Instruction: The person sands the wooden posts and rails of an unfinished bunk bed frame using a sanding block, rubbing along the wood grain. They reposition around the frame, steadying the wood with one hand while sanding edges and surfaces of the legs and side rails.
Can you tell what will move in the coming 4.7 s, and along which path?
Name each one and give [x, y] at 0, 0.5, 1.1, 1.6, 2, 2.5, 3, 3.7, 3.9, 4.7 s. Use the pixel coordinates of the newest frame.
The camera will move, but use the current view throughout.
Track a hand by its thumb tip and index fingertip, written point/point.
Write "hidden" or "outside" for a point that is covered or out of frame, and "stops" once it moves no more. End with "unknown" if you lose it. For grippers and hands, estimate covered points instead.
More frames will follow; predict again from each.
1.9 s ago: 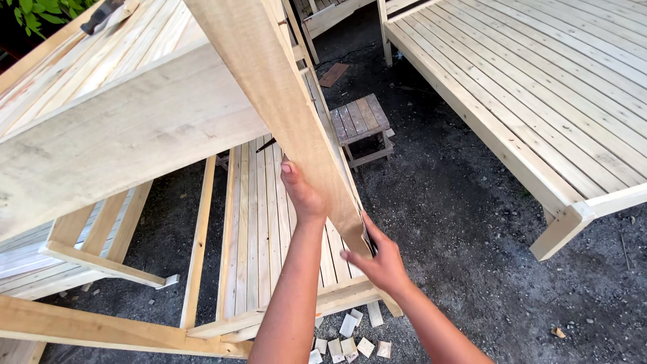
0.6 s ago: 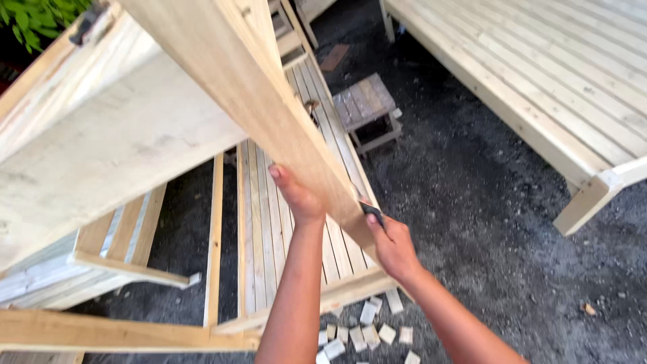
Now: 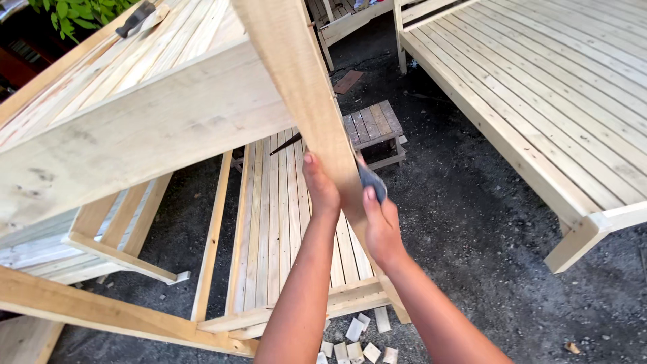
dark gray sandpaper sheet: [371, 182] [331, 247] [340, 124] [362, 110] [360, 119] [354, 161] [353, 173] [344, 132] [362, 213] [362, 185]
left hand: [305, 152]/[325, 136] [304, 210]/[321, 207] [349, 154]/[345, 124] [355, 121]/[380, 129] [350, 131]/[369, 130] [356, 183]/[359, 159] [355, 186]/[353, 162] [352, 165]/[349, 135] [358, 214]/[360, 194] [349, 186]/[355, 170]
right hand: [370, 197]/[360, 176] [343, 211]/[336, 218] [401, 120]/[387, 111] [404, 122]/[388, 112] [399, 120]/[383, 106] [405, 127]/[388, 118] [403, 130]/[385, 124] stops

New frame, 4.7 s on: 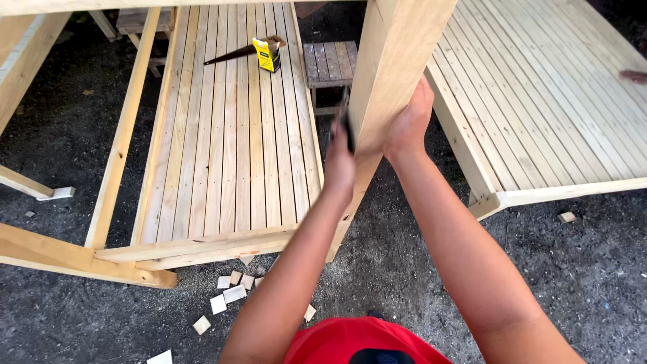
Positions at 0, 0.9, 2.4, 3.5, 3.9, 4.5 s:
dark gray sandpaper sheet: [348, 126] [336, 147] [366, 52] [353, 101] [358, 38] [341, 104]
left hand: [337, 124]/[341, 107] [336, 155]/[334, 142] [374, 104]/[368, 62] [356, 130]/[349, 95] [348, 50]/[354, 39] [337, 116]/[335, 82]
right hand: [417, 77]/[397, 66] [409, 81]/[389, 68] [421, 64]/[403, 48] [415, 70]/[397, 53] [403, 76]/[388, 61] [395, 80]/[378, 62]

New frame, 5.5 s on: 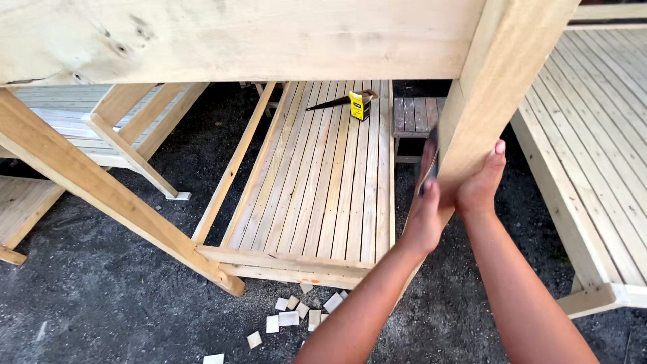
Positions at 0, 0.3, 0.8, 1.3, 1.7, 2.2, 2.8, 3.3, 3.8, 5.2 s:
dark gray sandpaper sheet: [432, 161] [422, 182] [420, 203] [417, 187] [425, 171] [428, 174] [424, 233] [382, 291] [302, 315] [130, 191]
left hand: [426, 185]/[426, 154] [422, 188]/[422, 171] [418, 212]/[415, 197] [417, 189]/[415, 176] [418, 190]/[423, 165] [425, 198]/[425, 172] [431, 238]/[434, 220] [347, 255]/[357, 263] [283, 269]/[294, 282] [99, 165]/[134, 155]
right hand: [505, 150]/[481, 130] [514, 148]/[490, 121] [500, 157]/[485, 135] [484, 154]/[472, 132] [505, 159]/[481, 128] [511, 156]/[493, 126] [525, 186]/[523, 176] [406, 248]/[404, 240] [317, 288]/[308, 286] [116, 201]/[143, 174]

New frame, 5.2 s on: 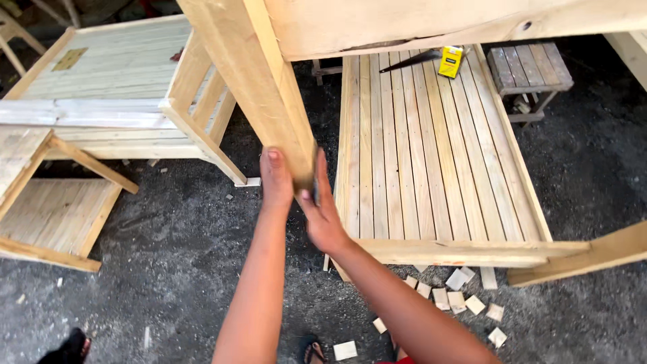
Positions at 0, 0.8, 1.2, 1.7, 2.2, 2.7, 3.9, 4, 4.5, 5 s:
dark gray sandpaper sheet: [315, 184] [327, 161] [327, 181] [317, 173] [317, 182] [315, 183] [319, 173] [326, 207] [304, 140] [319, 115]
left hand: [273, 155]/[285, 139] [282, 164]/[302, 128] [282, 165]/[295, 129] [275, 164]/[288, 128] [271, 165]/[282, 126] [273, 164]/[287, 127] [279, 161]/[293, 131] [278, 158]/[293, 129] [272, 105]/[270, 79] [269, 106]/[274, 74]
right hand: [304, 198]/[324, 161] [325, 196]/[336, 135] [318, 207]/[334, 151] [304, 198]/[327, 147] [310, 213]/[328, 156] [306, 207]/[327, 154] [313, 200]/[327, 138] [319, 221]/[331, 167] [289, 153]/[306, 84] [308, 108]/[308, 78]

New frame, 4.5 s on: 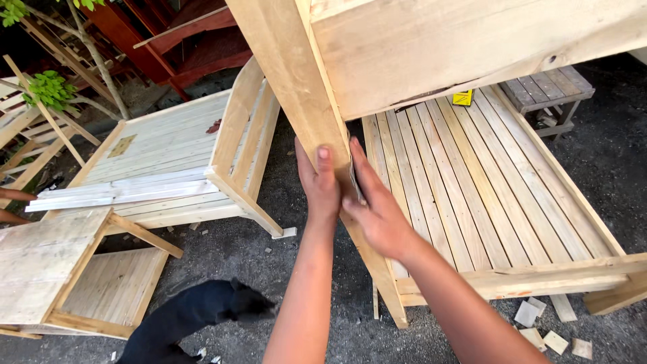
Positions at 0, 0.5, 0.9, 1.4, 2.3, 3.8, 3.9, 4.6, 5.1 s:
dark gray sandpaper sheet: [356, 180] [364, 156] [364, 156] [362, 170] [368, 200] [366, 166] [366, 173] [362, 161] [361, 153]
right hand: [344, 195]/[351, 131] [356, 151]/[348, 126] [355, 152]/[350, 129] [353, 167]/[349, 134] [357, 191]/[345, 148] [360, 167]/[349, 145] [358, 166]/[346, 145] [356, 158]/[346, 135] [351, 139]/[339, 114]

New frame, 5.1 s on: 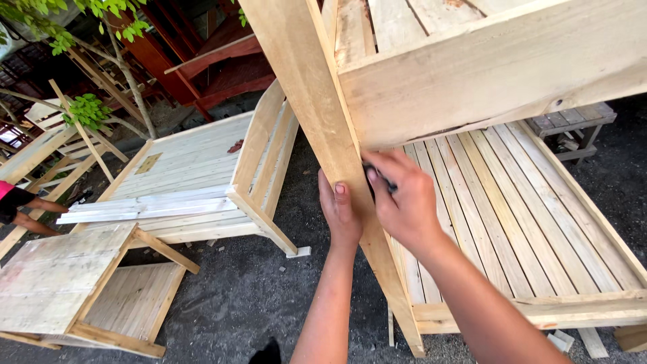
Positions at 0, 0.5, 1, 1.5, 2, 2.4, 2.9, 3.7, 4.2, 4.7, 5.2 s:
dark gray sandpaper sheet: [380, 180] [370, 116] [364, 78] [382, 176] [376, 198] [374, 208] [379, 233] [385, 230] [389, 228] [394, 233] [397, 255]
left hand: [339, 186]/[338, 158] [333, 158]/[318, 124] [320, 125]/[334, 118] [320, 145]/[328, 127] [335, 198]/[347, 175] [330, 196]/[343, 174] [322, 196]/[339, 169] [333, 189]/[343, 165] stops
right hand: [371, 167]/[359, 143] [366, 122]/[355, 102] [366, 93]/[356, 69] [378, 184]/[378, 156] [364, 201]/[375, 155] [348, 227]/[374, 165] [359, 247]/[383, 193] [361, 260]/[386, 188] [381, 249]/[384, 186] [386, 255]/[388, 198] [384, 271]/[389, 209]

